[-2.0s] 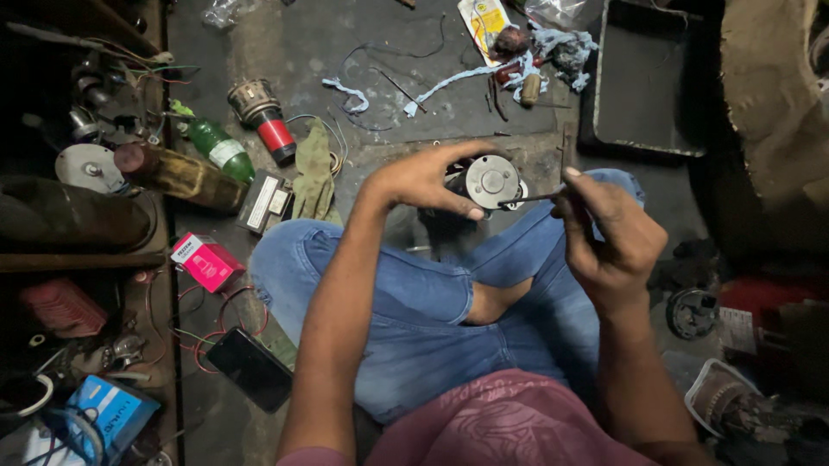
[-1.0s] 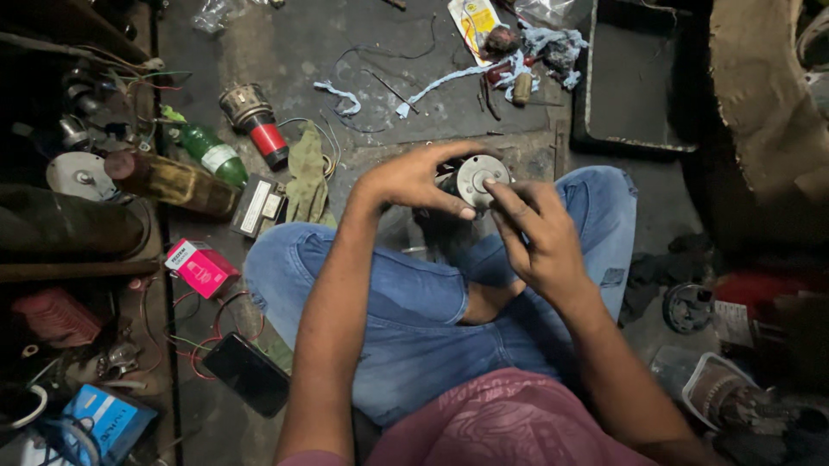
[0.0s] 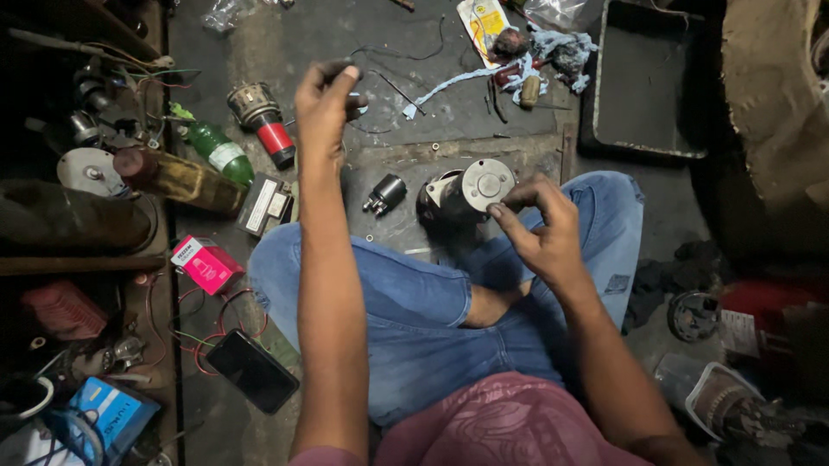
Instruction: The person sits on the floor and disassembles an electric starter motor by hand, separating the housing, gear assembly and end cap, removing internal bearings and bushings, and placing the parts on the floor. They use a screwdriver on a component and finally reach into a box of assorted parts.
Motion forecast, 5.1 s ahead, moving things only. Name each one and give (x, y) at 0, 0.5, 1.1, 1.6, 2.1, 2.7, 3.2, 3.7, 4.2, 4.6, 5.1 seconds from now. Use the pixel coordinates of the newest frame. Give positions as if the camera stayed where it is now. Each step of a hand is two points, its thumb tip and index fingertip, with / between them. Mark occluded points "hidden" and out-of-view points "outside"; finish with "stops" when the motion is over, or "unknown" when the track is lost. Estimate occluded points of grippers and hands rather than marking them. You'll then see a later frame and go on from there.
long thin through bolt: (400, 92) (400, 92) (400, 92) (400, 92) (427, 105) (467, 126) (478, 156) (474, 153) (470, 150) stops
left hand: (355, 73)/(352, 67) (358, 75)/(356, 71) (381, 82)/(371, 75) (428, 114)/(423, 102) (426, 72)/(413, 70) (471, 81)/(463, 69) (503, 120)/(500, 103) (485, 164)/(492, 147) (483, 172)/(483, 151) stops

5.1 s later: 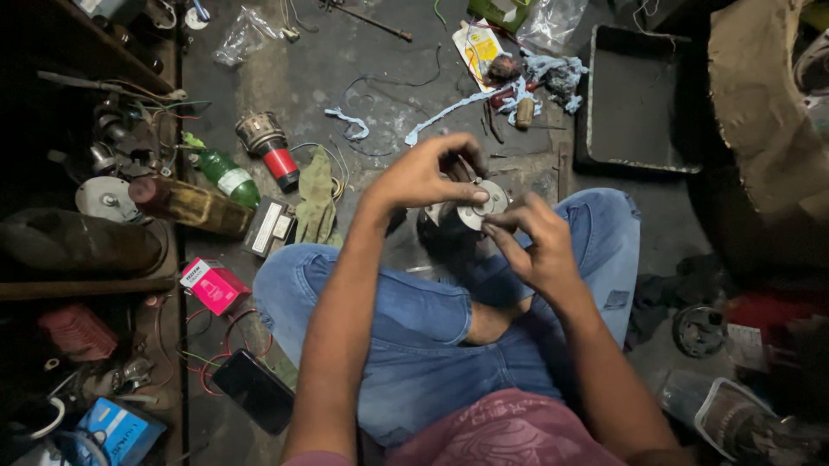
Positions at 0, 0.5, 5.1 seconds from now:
left hand: (478, 196)/(479, 173) (480, 194)/(479, 175) outside

